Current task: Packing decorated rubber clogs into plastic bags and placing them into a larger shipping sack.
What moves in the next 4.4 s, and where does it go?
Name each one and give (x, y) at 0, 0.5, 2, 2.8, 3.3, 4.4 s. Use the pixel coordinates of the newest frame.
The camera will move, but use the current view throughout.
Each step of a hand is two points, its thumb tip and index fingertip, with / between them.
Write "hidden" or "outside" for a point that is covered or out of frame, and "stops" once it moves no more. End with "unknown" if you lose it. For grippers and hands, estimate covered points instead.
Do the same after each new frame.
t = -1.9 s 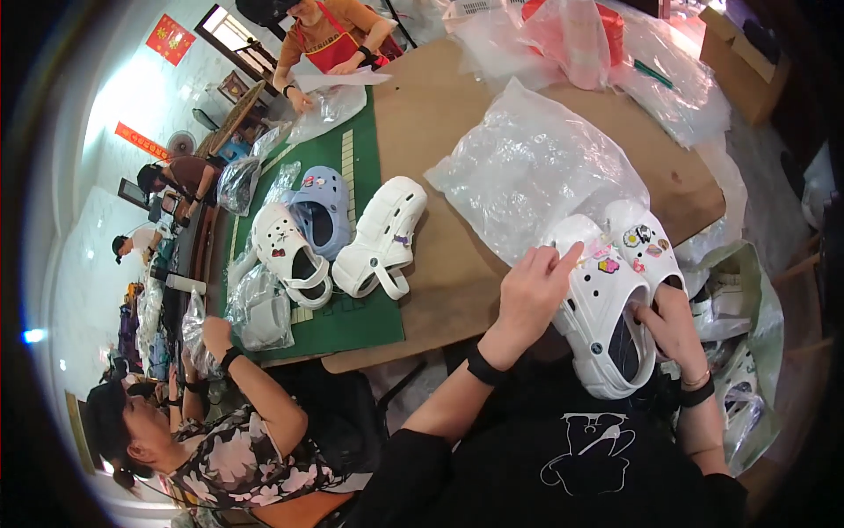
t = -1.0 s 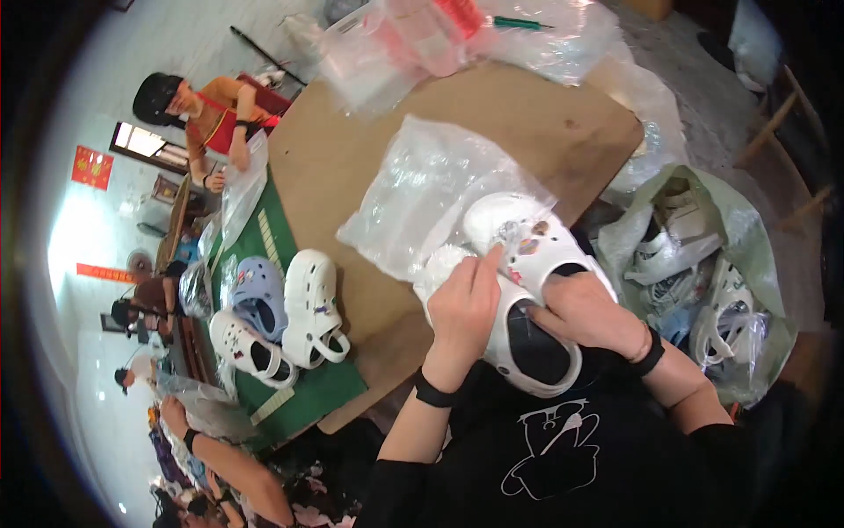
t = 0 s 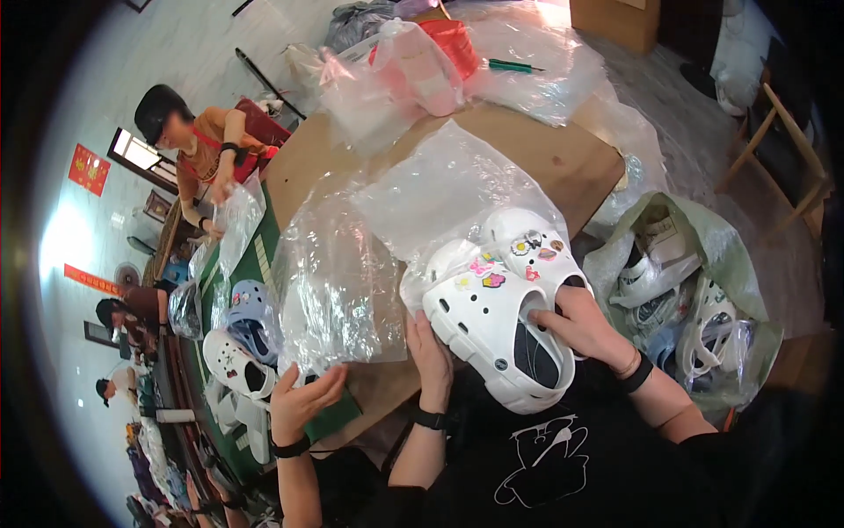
pair of white clogs with charms: (504, 297) (523, 285) (520, 252) (515, 235) (505, 236) hidden
frosted plastic bag with handle slot: (455, 211) (460, 228) (488, 202) (484, 194) (477, 191) (556, 170)
clear glossy plastic bags: (336, 284) (336, 284) (347, 283) (387, 305) (375, 311) (375, 311)
left hand: (415, 315)/(418, 297) (486, 354)/(486, 353) (387, 301)/(377, 271) (445, 299)/(437, 271) (461, 294)/(446, 275) (523, 343)/(522, 338)
right hand: (533, 317)/(555, 319) (544, 295)/(563, 297) (535, 265)/(546, 262) (526, 233)/(536, 228) (526, 234)/(527, 224) (577, 229)/(562, 218)

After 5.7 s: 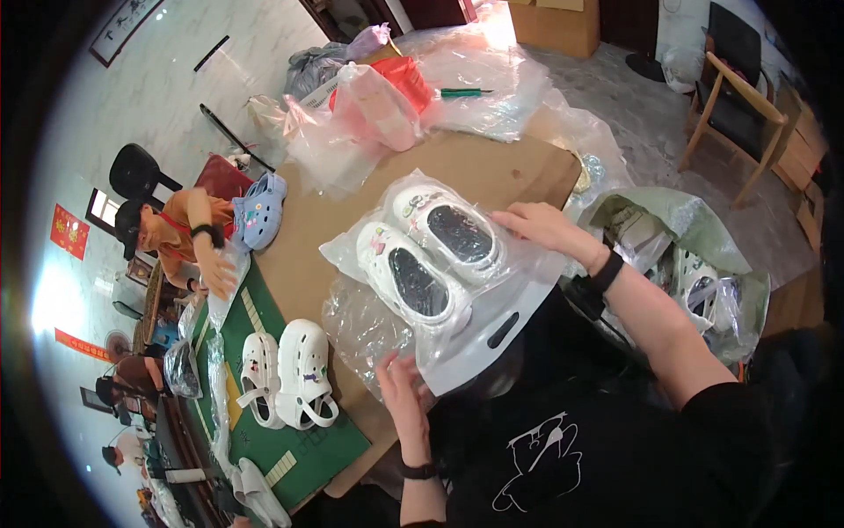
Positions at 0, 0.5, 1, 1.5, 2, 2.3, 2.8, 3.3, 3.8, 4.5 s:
pair of white clogs with charms: (429, 253) (427, 263) (570, 210) (726, 246) (652, 309) (641, 319) (639, 332) hidden hidden hidden
frosted plastic bag with handle slot: (446, 277) (442, 280) (686, 253) (741, 278) (683, 299) (661, 312) (644, 364) stops
clear glossy plastic bags: (363, 330) (363, 330) (363, 330) (363, 330) (363, 330) (363, 330) (363, 330) (380, 336) (391, 333) (389, 322)
left hand: (416, 361)/(401, 347) (410, 355)/(384, 326) (521, 378)/(506, 299) (601, 317)/(601, 331) (593, 337)/(593, 326) (588, 337)/(591, 335) (460, 349)/(468, 345) (407, 388)/(374, 383) (341, 330)/(336, 330) (316, 344)/(306, 343)
right hand: (502, 219)/(509, 214) (494, 245)/(492, 250) (674, 248)/(647, 225) (775, 259)/(760, 216) (669, 283)/(646, 271) (670, 304)/(649, 280) (606, 285)/(585, 267) (472, 319)/(442, 295) (474, 312)/(445, 289) (467, 318)/(440, 293)

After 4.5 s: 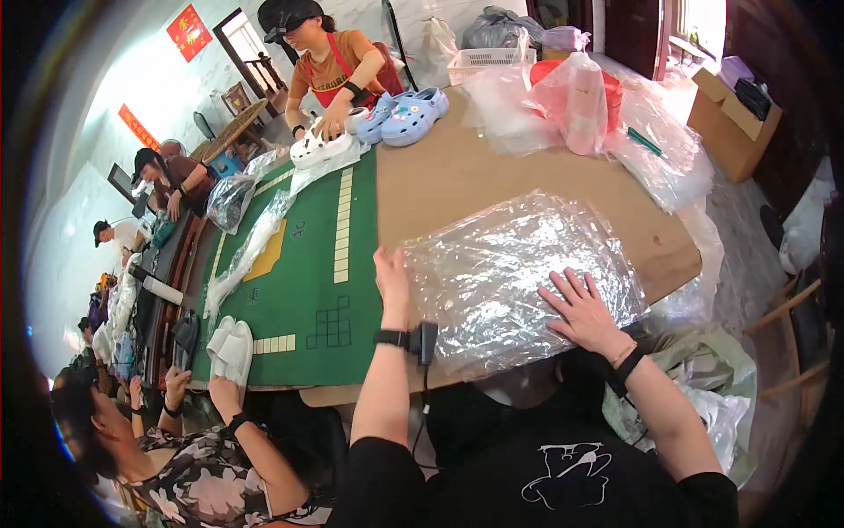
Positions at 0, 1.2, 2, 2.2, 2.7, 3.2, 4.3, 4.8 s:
pair of white clogs with charms: hidden hidden (685, 420) (717, 383) (448, 254) (419, 275) (403, 280) (397, 278)
frosted plastic bag with handle slot: (709, 420) (709, 420) (711, 422) (742, 378) (465, 262) (442, 281) (426, 292) (423, 294)
clear glossy plastic bags: (517, 284) (494, 284) (517, 287) (528, 283) (524, 256) stops
left hand: (400, 257)/(389, 249) (424, 291)/(413, 273) (379, 290)/(368, 270) (416, 314)/(405, 285) (372, 295)/(379, 281) (350, 303)/(350, 295) (364, 278)/(345, 258) (390, 273)/(390, 252)
right hand: (552, 325)/(546, 290) (566, 313)/(560, 295) (722, 408)/(717, 405) (774, 389)/(772, 379) (542, 187)/(537, 189) (515, 293)/(509, 281) (446, 294)/(445, 276) (477, 303)/(462, 280)

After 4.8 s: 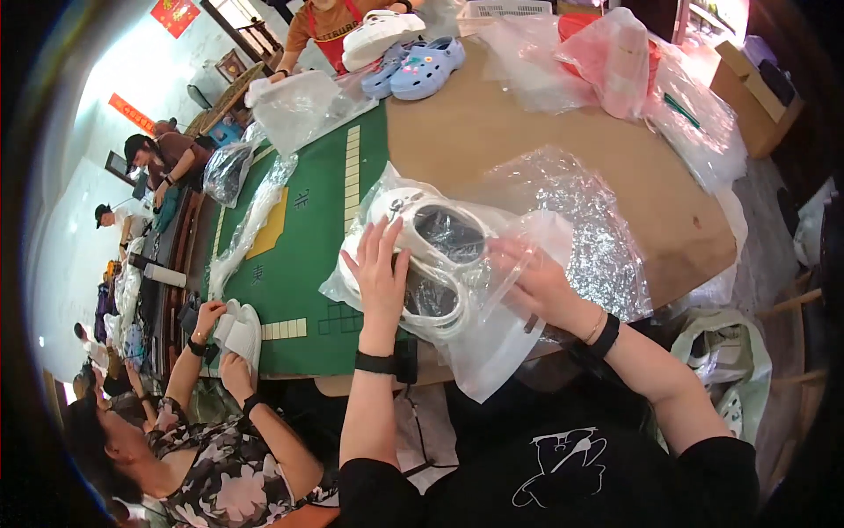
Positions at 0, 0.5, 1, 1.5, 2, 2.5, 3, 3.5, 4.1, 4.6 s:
pair of white clogs with charms: (415, 257) (412, 262) (421, 260) (405, 272) (384, 247) stops
frosted plastic bag with handle slot: (448, 280) (448, 282) (445, 287) (421, 282) (400, 269) (391, 273) stops
clear glossy plastic bags: (580, 224) (580, 224) (580, 224) (580, 224) (580, 224) (580, 224) (580, 224) (521, 268) (528, 259) (524, 261)
left hand: (406, 250)/(406, 225) (444, 261)/(442, 230) (454, 346)/(464, 327) (484, 339)/(465, 300) (418, 311)/(420, 284) (496, 328)/(487, 293) (534, 277)/(518, 240) (537, 274)/(525, 234) (531, 275)/(516, 236) (531, 276)/(519, 238)
right hand: (508, 285)/(492, 259) (601, 227)/(590, 221) (507, 251)/(513, 239) (501, 251)/(492, 244) (536, 265)/(529, 253) (559, 286)/(550, 255) (514, 233)/(501, 204) (570, 194)/(566, 162) (624, 260)/(623, 246) (562, 147)/(543, 154)

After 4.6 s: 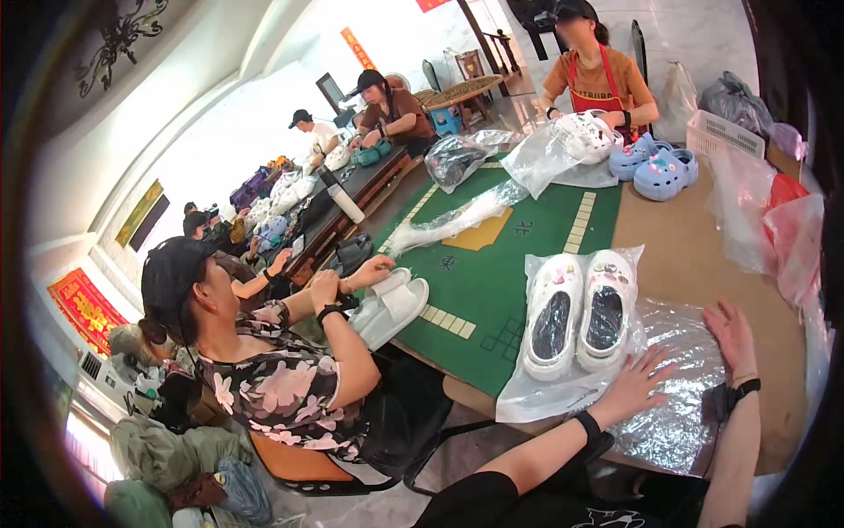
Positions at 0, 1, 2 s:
pair of white clogs with charms: (579, 313) (579, 313) (595, 327)
frosted plastic bag with handle slot: (571, 333) (571, 333) (595, 358)
clear glossy plastic bags: (666, 383) (684, 384) (681, 410)
right hand: (736, 302)/(720, 300) (746, 431)/(741, 437) outside/(693, 519)

